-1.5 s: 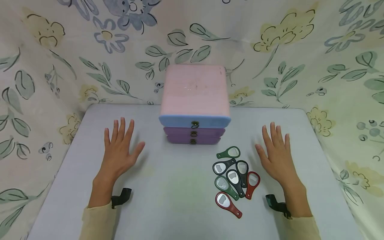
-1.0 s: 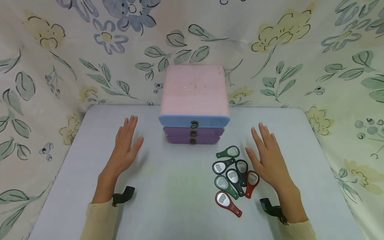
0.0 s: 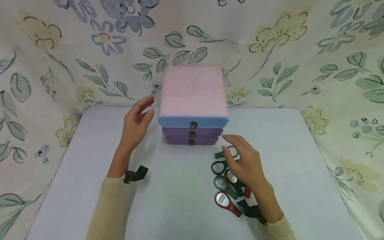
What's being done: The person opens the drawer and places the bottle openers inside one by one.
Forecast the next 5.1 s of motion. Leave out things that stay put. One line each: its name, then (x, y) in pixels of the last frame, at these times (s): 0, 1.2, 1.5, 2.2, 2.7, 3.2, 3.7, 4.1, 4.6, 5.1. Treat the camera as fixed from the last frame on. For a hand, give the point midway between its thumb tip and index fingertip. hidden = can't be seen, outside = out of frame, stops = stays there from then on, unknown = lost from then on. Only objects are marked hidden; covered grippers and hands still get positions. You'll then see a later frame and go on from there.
blue plastic drawer: (193, 122) (193, 122) (193, 121) (193, 122) (193, 124) (193, 129) (193, 134) stops
left hand: (151, 104) (157, 101) stops
right hand: (223, 143) (194, 132) (191, 132) (191, 132) (192, 136) (192, 144) (193, 151) (193, 152) stops

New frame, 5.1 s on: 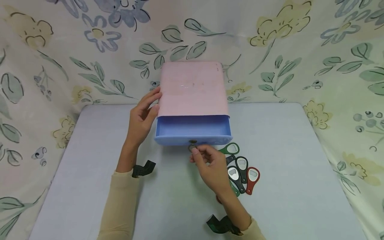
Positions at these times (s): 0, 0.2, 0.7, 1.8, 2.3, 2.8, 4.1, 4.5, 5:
right hand: (192, 153) (192, 154) (193, 159) (208, 167) (231, 171) (246, 173) (252, 175) (252, 174) (252, 178)

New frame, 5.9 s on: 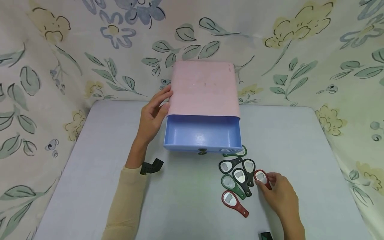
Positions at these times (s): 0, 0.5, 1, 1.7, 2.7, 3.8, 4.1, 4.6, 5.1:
red bottle opener: (263, 179) (263, 179) (263, 180) (264, 178) (256, 163) (248, 129) (242, 124) (227, 123) (208, 125)
right hand: (263, 181) (262, 179) (263, 182) (262, 179) (255, 164) (245, 131) (238, 127) (223, 126) (203, 129)

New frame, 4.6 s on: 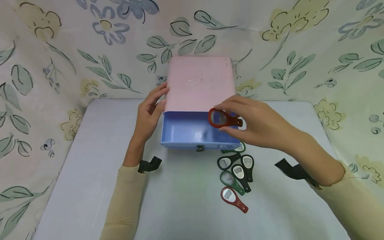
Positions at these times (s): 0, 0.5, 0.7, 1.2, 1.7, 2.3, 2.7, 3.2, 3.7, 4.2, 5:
red bottle opener: (224, 119) (204, 122) (199, 124) (190, 128) (191, 135) stops
right hand: (220, 122) (200, 125) (194, 128) (185, 131) (188, 131) (198, 128) (204, 130) (221, 129) (243, 137) (249, 152) (248, 160)

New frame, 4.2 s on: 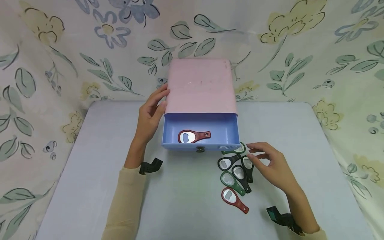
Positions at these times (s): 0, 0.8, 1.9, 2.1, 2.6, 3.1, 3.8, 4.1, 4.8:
black bottle opener: (248, 167) (248, 166) (253, 170) (255, 171) (253, 171) (251, 169) (251, 166) (250, 164) (251, 148)
right hand: (248, 152) (248, 161) (252, 169) (254, 170) (252, 173) (250, 169) (249, 166) (248, 164) (248, 148)

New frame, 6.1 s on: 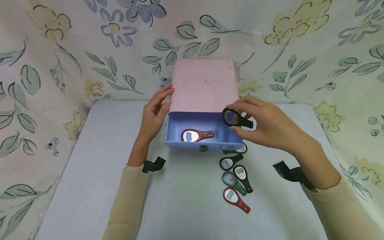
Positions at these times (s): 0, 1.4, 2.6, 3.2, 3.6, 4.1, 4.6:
black bottle opener: (236, 119) (205, 123) (202, 136) stops
right hand: (231, 121) (199, 126) (213, 129) (222, 152) (210, 169) (202, 158) (198, 154)

